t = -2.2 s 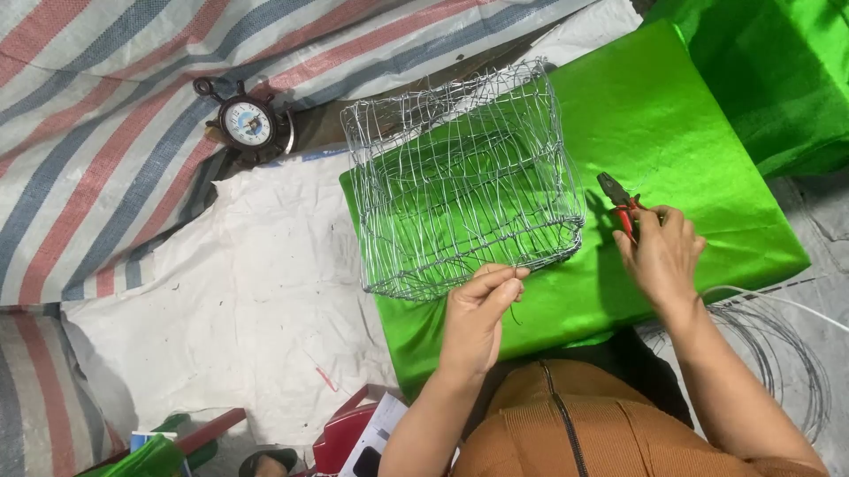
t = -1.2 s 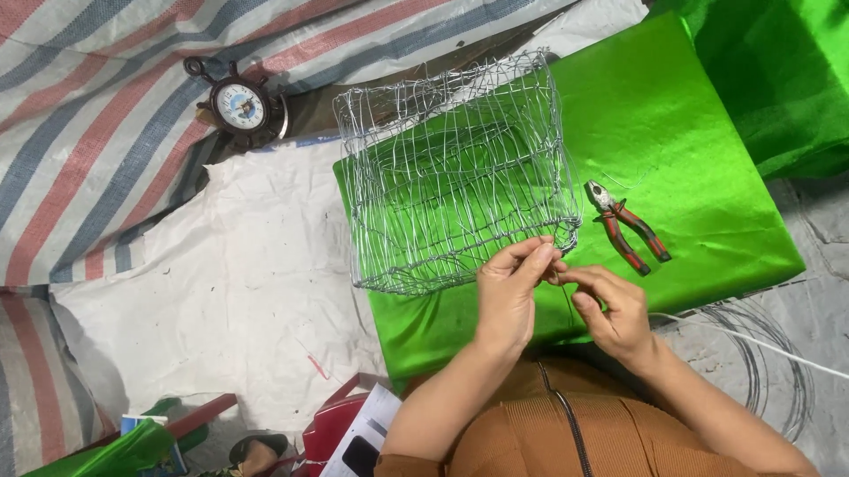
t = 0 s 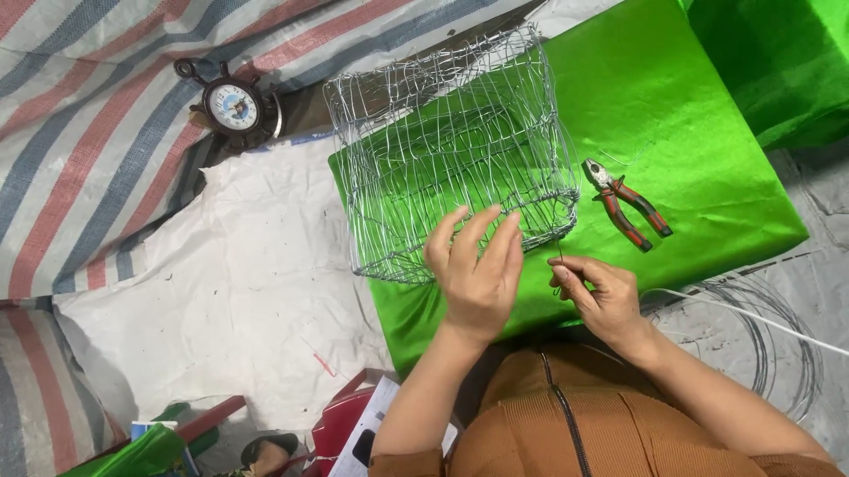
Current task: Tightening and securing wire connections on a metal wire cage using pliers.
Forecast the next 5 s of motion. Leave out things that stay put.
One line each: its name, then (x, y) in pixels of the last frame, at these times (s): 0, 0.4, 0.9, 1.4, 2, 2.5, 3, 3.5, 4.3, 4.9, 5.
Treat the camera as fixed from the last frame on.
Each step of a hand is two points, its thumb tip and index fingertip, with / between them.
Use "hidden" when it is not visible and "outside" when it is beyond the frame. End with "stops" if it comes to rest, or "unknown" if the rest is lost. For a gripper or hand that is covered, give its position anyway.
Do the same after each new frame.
short piece of wire: (560, 265) (558, 254) (560, 246) (550, 242) (550, 242) (549, 244) stops
left hand: (514, 229)/(517, 216) (516, 213)/(521, 199) (517, 275)/(527, 262) (530, 268)/(533, 252) (550, 264)/(542, 239) (556, 273)/(538, 244) (552, 272)/(538, 243) (550, 273)/(537, 244) stops
right hand: (558, 267)/(549, 261) (557, 256)/(553, 250) (563, 246)/(561, 242) (556, 240)/(553, 239) (554, 235)/(556, 236) (551, 240)/(555, 243) stops

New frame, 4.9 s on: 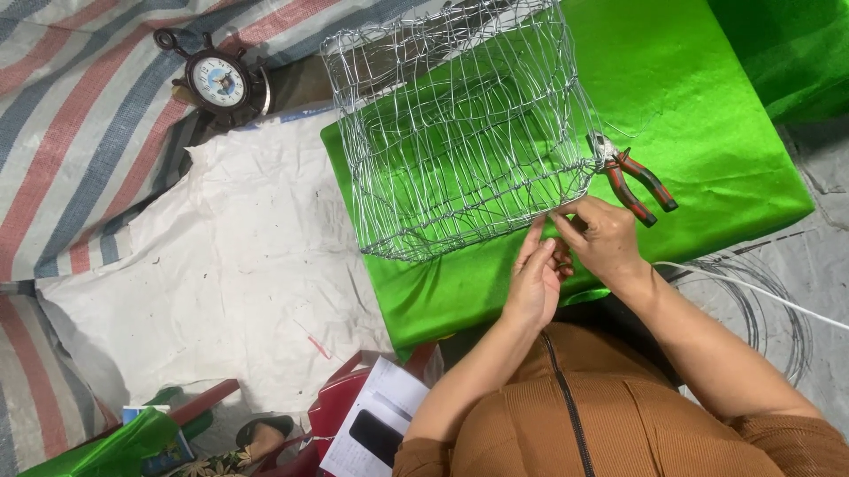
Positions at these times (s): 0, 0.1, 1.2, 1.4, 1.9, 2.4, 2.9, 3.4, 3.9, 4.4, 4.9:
metal wire cage: (459, 130) (460, 129) (458, 131) (458, 131) (456, 132) (465, 139) (477, 154) stops
left hand: (551, 242)/(542, 215) (551, 243)/(542, 216) (549, 241)/(543, 215) (548, 241)/(543, 216) (542, 240)/(539, 217) (550, 249)/(543, 223) (535, 246)/(536, 230) (539, 242)/(539, 228) (547, 246)/(540, 228) (548, 236)/(547, 214) (546, 230)/(548, 218)

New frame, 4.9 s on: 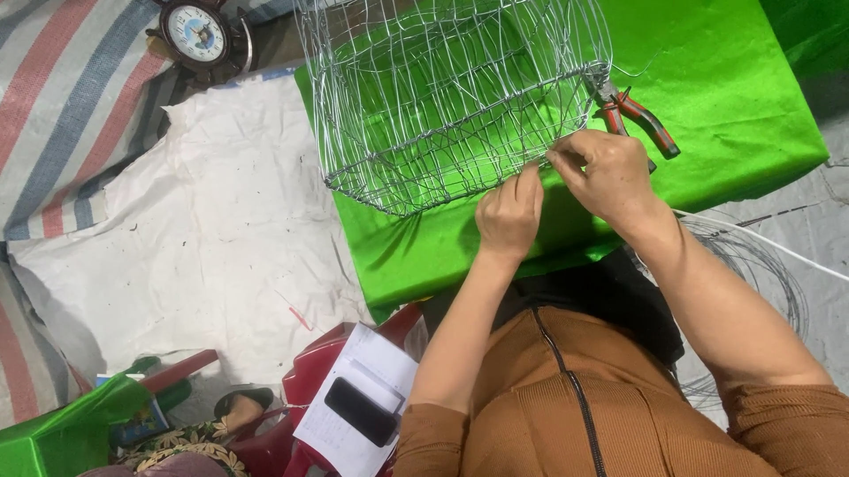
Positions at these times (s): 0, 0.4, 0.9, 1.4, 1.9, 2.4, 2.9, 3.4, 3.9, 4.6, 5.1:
left hand: (528, 174)/(531, 160) (546, 188)/(533, 161) (538, 183)/(535, 157) stops

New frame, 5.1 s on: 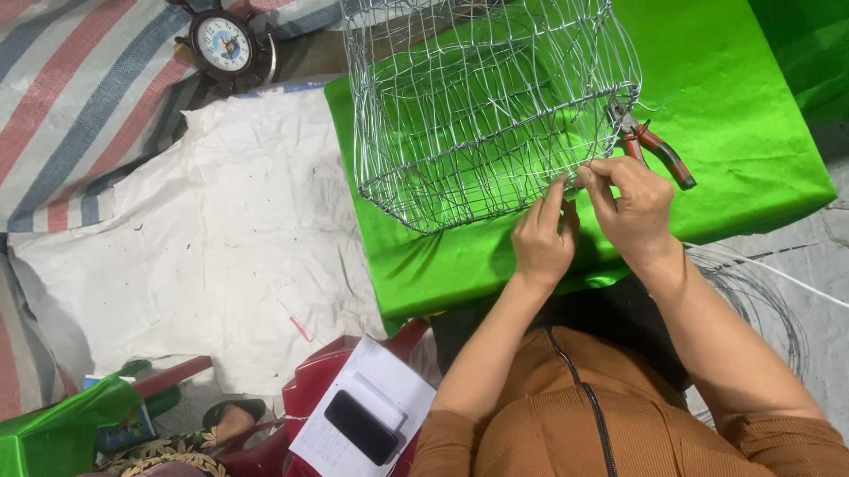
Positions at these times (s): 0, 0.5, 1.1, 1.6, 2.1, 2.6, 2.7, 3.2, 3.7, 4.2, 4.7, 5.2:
left hand: (565, 203)/(562, 174) (558, 203)/(561, 174) (551, 210)/(563, 177) (550, 209)/(565, 178) (556, 205)/(563, 177) (561, 206)/(561, 171) (561, 208)/(560, 174) (531, 231)/(526, 201) (513, 236)/(509, 214) (516, 237)/(515, 216) (524, 235)/(525, 215) (509, 244)/(508, 223)
right hand: (580, 166)/(586, 170) (581, 166)/(588, 166) (596, 183)/(594, 175) (596, 200)/(587, 179) (592, 187)/(589, 177) (589, 184)/(591, 167) (589, 184)/(590, 166) (589, 184)/(589, 167) (565, 187)/(564, 179) (562, 178)/(567, 173) (562, 177)/(565, 180) (572, 185)/(577, 177)

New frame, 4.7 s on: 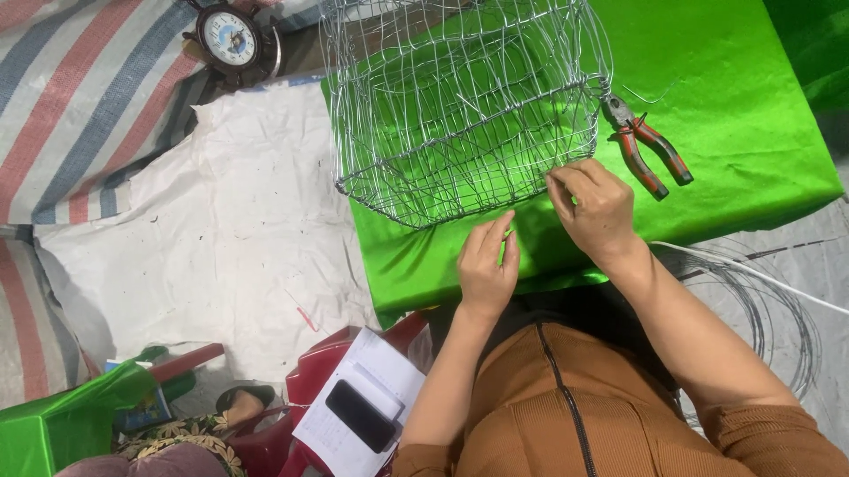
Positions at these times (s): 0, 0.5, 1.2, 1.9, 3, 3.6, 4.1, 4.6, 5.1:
metal wire cage: (466, 101) (471, 102) (483, 105) (484, 108) (493, 103) (482, 103) (480, 103) (467, 97) (461, 93)
left hand: (509, 231)/(510, 211) (495, 239)/(494, 218) (397, 225)/(382, 211) (406, 232)/(403, 210) (414, 233)/(391, 222) (404, 217)/(395, 222) stops
right hand: (550, 172)/(552, 176) (558, 181)/(563, 172) (486, 233)/(485, 212) (484, 229)/(485, 190) (494, 235)/(492, 189) (489, 237)/(488, 189) (495, 232)/(490, 184) (623, 172)/(633, 151) (593, 157)/(596, 146)

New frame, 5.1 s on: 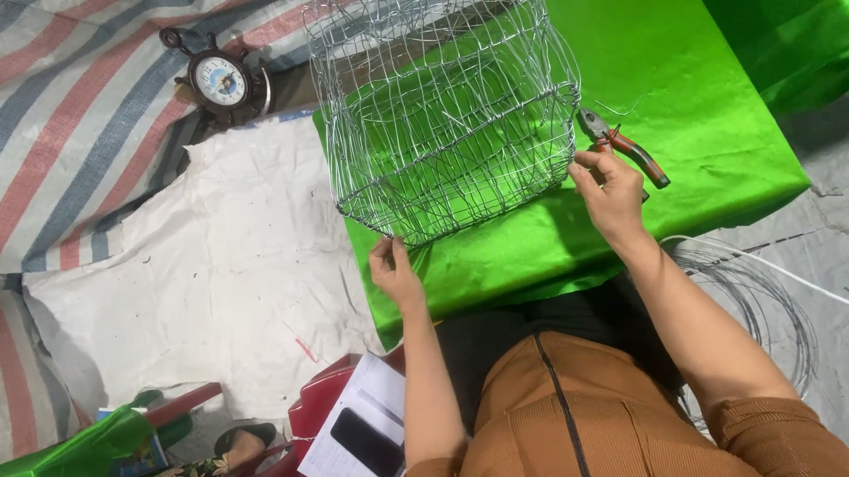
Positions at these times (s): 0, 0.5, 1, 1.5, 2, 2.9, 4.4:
metal wire cage: (444, 115) (447, 114) (454, 119) (456, 124) (454, 123) (458, 125) (469, 122)
left hand: (398, 240)/(393, 240) (398, 241)/(394, 239) (397, 240)/(393, 240) (398, 238)/(393, 237) (412, 249)/(392, 245) (450, 229)/(456, 209) (424, 248)/(418, 239)
right hand: (573, 166)/(574, 156) (571, 169)/(570, 158) (571, 171)/(568, 164) (571, 171)/(569, 162) (573, 175)/(587, 152) (498, 219)/(485, 200) (436, 233)/(431, 235)

